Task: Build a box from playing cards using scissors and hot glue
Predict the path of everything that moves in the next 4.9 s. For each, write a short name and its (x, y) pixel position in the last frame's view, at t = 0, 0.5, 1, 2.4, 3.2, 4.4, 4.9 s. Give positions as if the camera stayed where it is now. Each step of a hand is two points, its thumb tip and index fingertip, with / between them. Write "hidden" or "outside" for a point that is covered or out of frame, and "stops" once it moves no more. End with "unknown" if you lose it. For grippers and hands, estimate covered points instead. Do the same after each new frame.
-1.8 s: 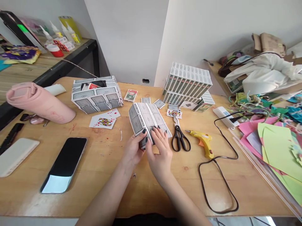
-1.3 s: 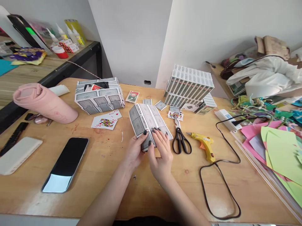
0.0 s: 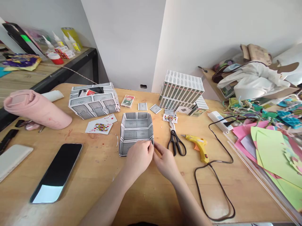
open playing-card tray: (136, 132) (138, 128) (139, 124) (140, 124) (149, 129) (149, 118) (151, 119)
yellow hot glue gun: (199, 144) (198, 142) (198, 142) (207, 132) (203, 132) stops
left hand: (150, 144)/(150, 152) (150, 149)/(150, 152) (142, 145)/(142, 150) (141, 144)/(140, 149) (134, 127)/(139, 139) (135, 104)/(140, 110) (142, 109)/(138, 125)
right hand: (151, 151)/(148, 141) (197, 146)/(205, 146) (194, 150)/(201, 148) (201, 146)/(203, 141) (183, 134)/(181, 130) (145, 129)/(157, 118) (148, 132)/(158, 122)

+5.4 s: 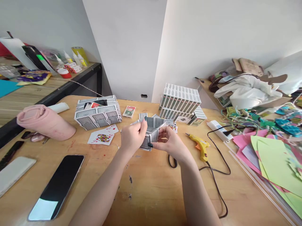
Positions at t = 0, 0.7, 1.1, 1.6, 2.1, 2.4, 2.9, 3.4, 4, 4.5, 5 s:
open playing-card tray: (152, 131) (150, 128) (150, 128) (151, 128) (150, 127) (151, 128) (151, 127) (155, 131) (158, 130) (161, 127) (161, 126)
left hand: (145, 122)/(141, 137) (148, 141)/(146, 145) (150, 140)/(145, 145) (150, 139)/(146, 144) (150, 139)/(143, 143) (149, 140)/(142, 144) (148, 141)/(142, 144) (150, 136)/(151, 141) (152, 137)/(158, 135) (148, 130)/(146, 126) (149, 128)/(149, 127)
right hand: (151, 144)/(158, 135) (157, 142)/(159, 132) (157, 142)/(159, 131) (157, 142)/(159, 131) (157, 141)/(159, 130) (157, 144)/(159, 131) (155, 144)/(157, 131) (165, 128)/(166, 130) (164, 132)/(164, 131) (165, 126)/(166, 127) (164, 125)/(165, 127)

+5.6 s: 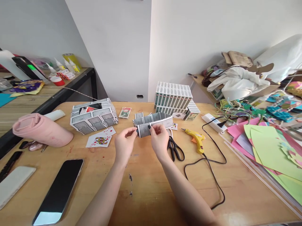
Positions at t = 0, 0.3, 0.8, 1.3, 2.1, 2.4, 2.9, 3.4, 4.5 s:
open playing-card tray: (152, 123) (151, 124) (150, 124) (149, 123) (148, 124) (147, 123) (146, 122) (146, 122) (150, 123)
left hand: (137, 132)/(137, 129) (137, 140)/(137, 136) (136, 140)/(136, 140) (136, 141)/(137, 140) (135, 141)/(137, 142) (133, 140)/(135, 140) (132, 140)/(134, 139) (132, 139)/(134, 141) (138, 147)/(143, 140)
right hand: (151, 127)/(152, 129) (149, 134)/(149, 137) (149, 140)/(148, 139) (149, 138)/(148, 139) (147, 140)/(148, 138) (146, 142)/(147, 138) (142, 140)/(144, 137) (144, 138)/(144, 138) (144, 142)/(150, 138)

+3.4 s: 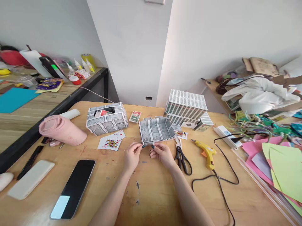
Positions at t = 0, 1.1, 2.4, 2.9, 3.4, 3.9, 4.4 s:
open playing-card tray: (156, 130) (160, 132) (151, 144) (149, 143) (149, 144) stops
left hand: (141, 146)/(143, 147) (148, 156)/(153, 150) (139, 144)/(138, 137) (138, 143)/(137, 135) (137, 145)/(137, 137) (137, 147)/(137, 138) (137, 148)/(137, 139)
right hand: (153, 147)/(153, 146) (153, 151)/(159, 147) (160, 167)/(161, 154) (161, 163)/(164, 147) (160, 165)/(162, 152) (159, 167)/(160, 155) (159, 168)/(163, 158)

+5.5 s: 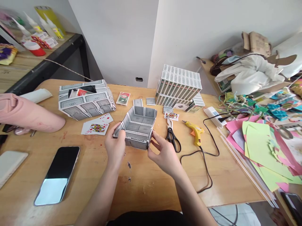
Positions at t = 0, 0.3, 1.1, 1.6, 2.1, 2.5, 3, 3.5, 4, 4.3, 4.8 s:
open playing-card tray: (138, 127) (137, 127) (138, 128) (138, 128) (138, 124) (139, 126) (145, 125) (148, 122) (149, 123) (149, 122) (150, 120)
left hand: (123, 131)/(122, 123) (122, 131)/(122, 123) (122, 131)/(122, 123) (123, 132)/(123, 124) (144, 139)/(144, 139) (142, 148)/(145, 150) (139, 144)/(143, 143) (132, 143)/(133, 139) (131, 143)/(135, 139) (132, 141)/(135, 137) (129, 137)/(138, 130)
right hand: (149, 150)/(146, 132) (150, 148)/(150, 132) (150, 147)/(151, 135) (149, 148)/(151, 136) (147, 148)/(148, 134) (149, 149)/(149, 136) (150, 140)/(153, 141) (146, 134)/(146, 136) (147, 136)/(155, 138) (145, 138)/(151, 139) (146, 141)/(147, 137)

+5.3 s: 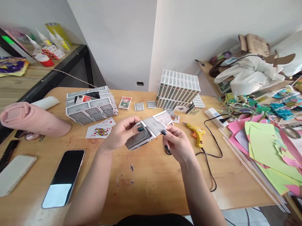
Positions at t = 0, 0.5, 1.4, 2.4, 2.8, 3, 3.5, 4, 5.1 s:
open playing-card tray: (149, 130) (152, 137) (150, 137) stops
left hand: (143, 127)/(142, 130) (144, 118)/(146, 119) (143, 118)/(143, 119) (144, 116)/(144, 118) (145, 117)/(145, 120) (146, 117)/(146, 120) (148, 118)/(146, 120) (143, 116)/(142, 118) (145, 117)/(144, 119)
right hand: (163, 132)/(162, 133) (163, 117)/(161, 120) (159, 120)/(151, 118) (156, 118)/(156, 123) (158, 119)/(154, 125) (155, 121)/(156, 128) (159, 123)/(157, 128) (163, 120)/(155, 123) (162, 124)/(163, 131)

